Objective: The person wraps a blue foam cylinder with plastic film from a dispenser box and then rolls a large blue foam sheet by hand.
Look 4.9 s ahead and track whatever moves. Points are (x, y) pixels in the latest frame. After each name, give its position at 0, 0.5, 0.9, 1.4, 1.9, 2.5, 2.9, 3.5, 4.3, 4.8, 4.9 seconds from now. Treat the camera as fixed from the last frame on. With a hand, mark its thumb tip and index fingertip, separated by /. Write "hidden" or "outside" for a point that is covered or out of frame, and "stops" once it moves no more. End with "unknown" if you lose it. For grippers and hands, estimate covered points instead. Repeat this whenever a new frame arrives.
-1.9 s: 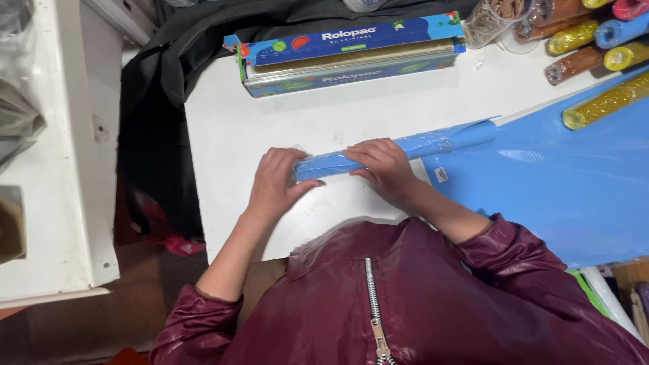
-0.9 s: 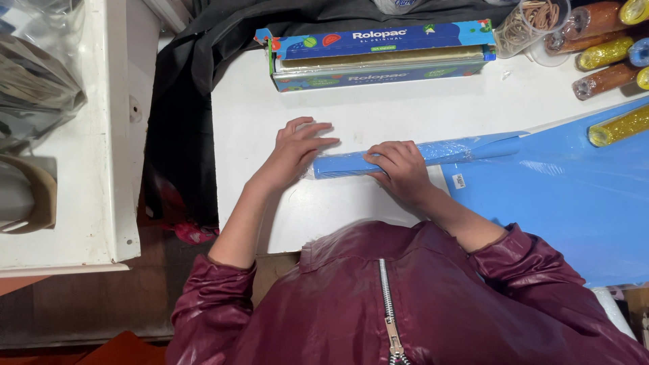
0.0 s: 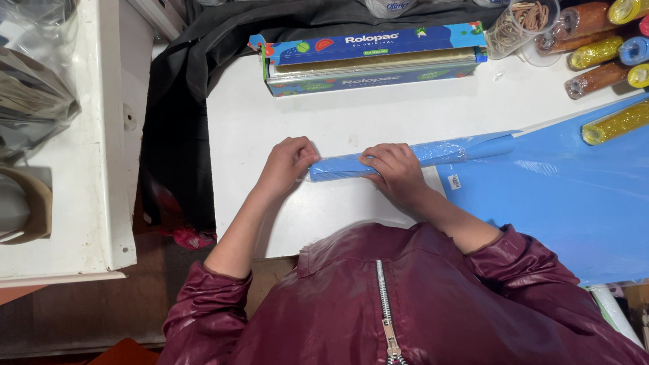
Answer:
rolled blue foam cylinder: (411, 156) (411, 156) (410, 156) (410, 156) (411, 155) (414, 150) (388, 154) (394, 149) (395, 154) (398, 143) (399, 144)
left hand: (318, 159)/(316, 159) (305, 170)/(307, 164) (306, 176)/(306, 170) (309, 186)/(310, 174) (309, 172)/(306, 165) (356, 186)/(353, 140) (336, 185)/(344, 150) (329, 192)/(334, 167) (312, 191)/(318, 171) (281, 158)/(290, 138) (285, 156)/(277, 154)
right hand: (362, 174)/(363, 161) (362, 174)/(362, 160) (360, 177)/(362, 159) (360, 176)/(360, 159) (361, 174)/(361, 158) (353, 178)/(352, 162) (417, 147)/(417, 132) (417, 146)/(415, 131) (432, 162)/(423, 141) (440, 152)/(441, 135) (442, 150)/(442, 134)

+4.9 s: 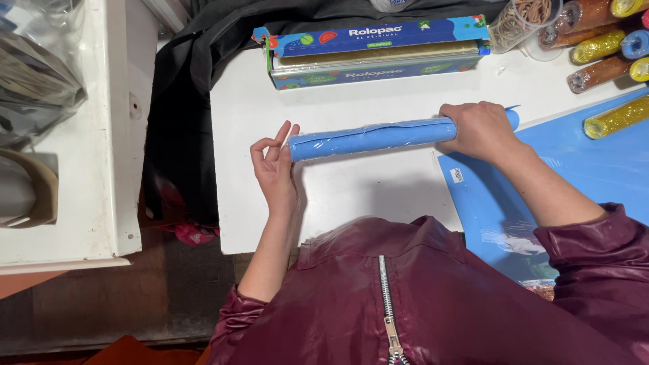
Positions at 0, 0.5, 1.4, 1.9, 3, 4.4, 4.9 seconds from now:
rolled blue foam cylinder: (402, 135) (411, 148) (355, 168) (343, 171) (389, 145) (391, 152) (399, 137)
left hand: (288, 145)/(280, 143) (345, 161)/(332, 132) (381, 178)/(379, 155) (386, 170)/(388, 149) (326, 194)/(330, 183) (357, 180)/(363, 140) (316, 144)/(293, 117)
right hand: (444, 141)/(444, 126) (435, 162)/(430, 139) (451, 111)/(444, 122) (432, 116)/(423, 131) (426, 160)/(443, 107) (373, 167)/(388, 147) (382, 156)/(391, 127)

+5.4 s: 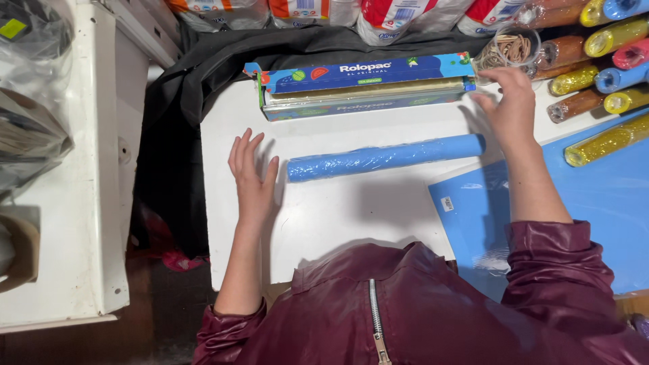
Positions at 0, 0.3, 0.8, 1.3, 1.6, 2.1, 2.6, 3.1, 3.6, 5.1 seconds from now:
small blue slide cutter: (469, 86) (471, 86) (469, 88) (467, 87) (460, 89) (441, 91) (426, 92) (418, 93) (400, 94) (269, 108)
left hand: (273, 160)/(263, 137) (271, 142)/(263, 122) (276, 153)/(269, 135) (279, 157)/(272, 140) (282, 158)/(275, 142) (281, 160)/(276, 143) (283, 163)/(281, 146) (285, 162)/(283, 145) (283, 162)/(281, 146) (275, 109)/(267, 105)
right hand: (472, 94)/(479, 74) (469, 93)/(475, 74) (468, 92)/(471, 83) (466, 92)/(468, 83) (459, 94)/(461, 86) (441, 98)/(441, 88) (429, 98)/(425, 90) (426, 98)/(422, 90) (412, 99)/(411, 95) (461, 89)/(468, 84)

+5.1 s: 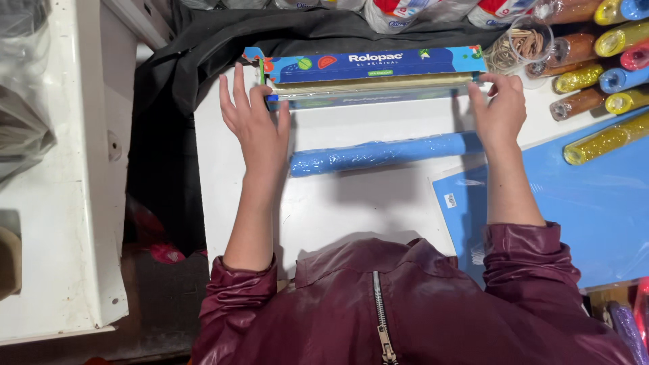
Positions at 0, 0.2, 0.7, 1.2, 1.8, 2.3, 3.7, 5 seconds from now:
clear plastic film sheet: hidden (379, 87) (379, 79) (389, 63) (391, 118) (387, 110) (398, 66) (386, 149)
left hand: (282, 101)/(273, 97) (288, 94)/(276, 98) (279, 81)/(279, 90) (275, 61)/(276, 76) (296, 148)/(300, 152) (285, 130)/(288, 137) (273, 42)/(275, 51) (295, 197)/(297, 203)
right hand: (473, 85)/(480, 80) (475, 78)/(478, 84) (475, 69)/(479, 75) (507, 39)/(512, 47) (494, 121)/(490, 121) (502, 109)/(497, 113) (559, 38)/(558, 52) (483, 172)/(482, 178)

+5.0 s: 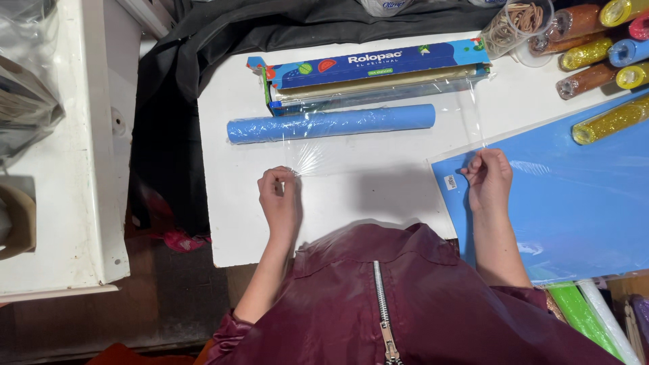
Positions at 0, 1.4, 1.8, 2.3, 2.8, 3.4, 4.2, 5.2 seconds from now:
clear plastic film sheet: (381, 128) (373, 86) (382, 27) (388, 105) (383, 131) (381, 130) (382, 131) (377, 123)
left hand: (291, 176)/(293, 181) (265, 104)/(267, 112) (252, 7)/(247, 29) (281, 139)/(282, 140) (292, 186)/(293, 188) (296, 189)/(295, 192) (297, 187)/(295, 192) (302, 186)/(302, 193)
right hand: (483, 151)/(481, 157) (502, 76)/(499, 86) outside (504, 124)/(500, 134) (488, 160)/(486, 168) (478, 163)/(474, 169) (466, 165)/(478, 164) (364, 47)/(374, 46)

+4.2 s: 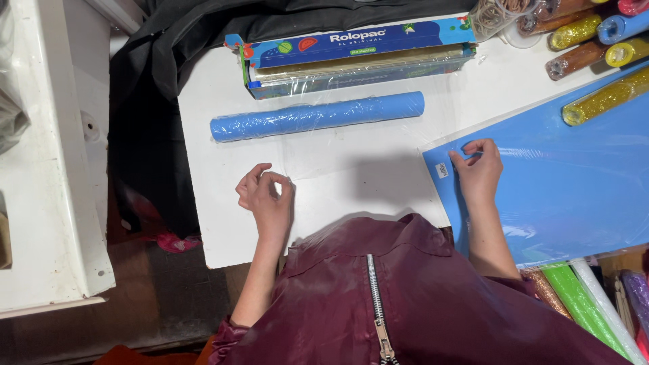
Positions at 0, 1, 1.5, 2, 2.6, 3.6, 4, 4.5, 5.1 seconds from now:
small blue slide cutter: (255, 84) (255, 84) (255, 84) (255, 84) (255, 84) (255, 84) (253, 80) (267, 80) (413, 60)
left hand: (286, 183)/(285, 188) (291, 183)/(291, 189) (289, 169)/(289, 177) (288, 191)/(288, 197) stops
right hand: (457, 152)/(469, 151) (347, 35)/(358, 34) (457, 109)/(473, 108) (486, 117)/(501, 117) (463, 147)/(478, 145) (429, 105)/(436, 96) (264, 89)/(259, 79) (270, 80)/(270, 83) (411, 62)/(408, 57)

